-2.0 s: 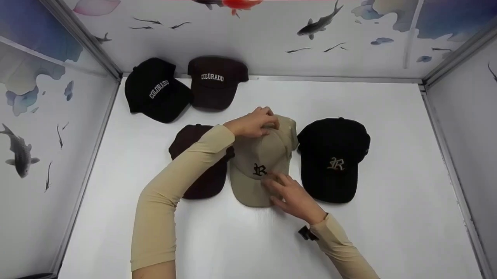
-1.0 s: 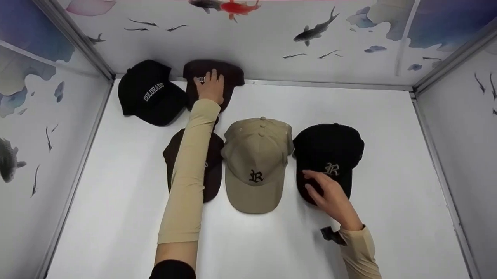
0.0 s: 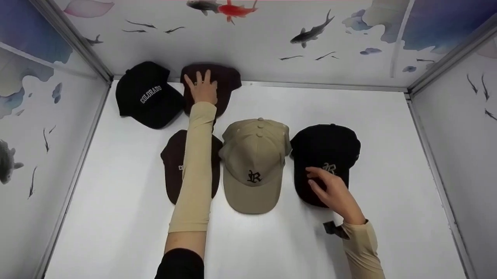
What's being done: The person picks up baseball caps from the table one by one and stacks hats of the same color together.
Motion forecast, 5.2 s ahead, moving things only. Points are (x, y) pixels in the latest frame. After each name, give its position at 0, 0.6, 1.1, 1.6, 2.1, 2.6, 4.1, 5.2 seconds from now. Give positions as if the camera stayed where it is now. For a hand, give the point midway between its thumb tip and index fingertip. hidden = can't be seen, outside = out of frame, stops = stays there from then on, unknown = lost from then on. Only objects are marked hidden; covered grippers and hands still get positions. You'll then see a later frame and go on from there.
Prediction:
maroon Colorado cap: (210, 88) (207, 97) (208, 102) (209, 103) (208, 102) (206, 96) (193, 85) (185, 125)
left hand: (219, 90) (214, 86) (215, 90) (217, 87) (222, 92) (217, 84) (203, 61) (205, 100)
right hand: (310, 176) (310, 139) (307, 138) (305, 140) (303, 143) (305, 140) (312, 133) (318, 134)

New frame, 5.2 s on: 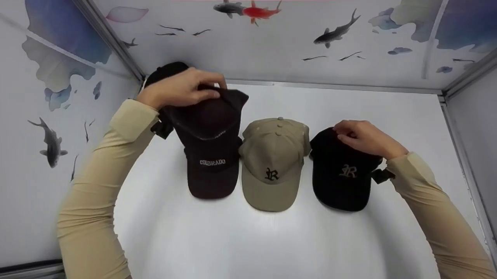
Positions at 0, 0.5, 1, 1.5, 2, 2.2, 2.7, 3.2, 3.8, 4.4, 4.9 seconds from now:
maroon Colorado cap: (207, 120) (210, 178) (209, 173) (209, 164) (209, 162) (209, 162) (211, 166) stops
black Colorado cap: (165, 73) (165, 73) (165, 73) (165, 73) (165, 73) (165, 73) (165, 73) (168, 89) (169, 96) (173, 102) (176, 109)
left hand: (227, 97) (230, 157) (224, 144) (229, 142) (232, 138) (233, 137) (204, 118) (191, 127) (186, 128) (179, 100) (180, 107)
right hand: (338, 135) (338, 136) (339, 139) (337, 139) (337, 141) (336, 140) (338, 144) (340, 146) stops

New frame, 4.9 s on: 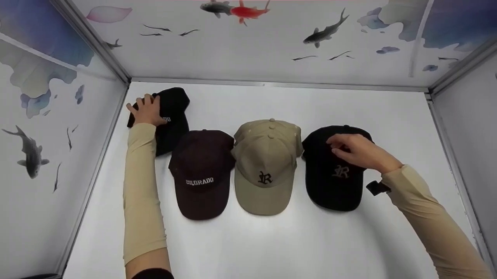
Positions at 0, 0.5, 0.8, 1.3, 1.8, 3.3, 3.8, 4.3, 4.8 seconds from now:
black Colorado cap: (162, 119) (161, 121) (158, 125) (156, 122) (152, 115) (238, 132) (283, 162) (337, 179) (344, 181)
left hand: (169, 110) (164, 110) (161, 102) (150, 95) (148, 94) (241, 111) (293, 144) (345, 166) (366, 160)
right hand: (334, 148) (332, 148) (333, 148) (333, 147) (333, 147) (344, 146) (356, 145) (385, 139) (401, 136)

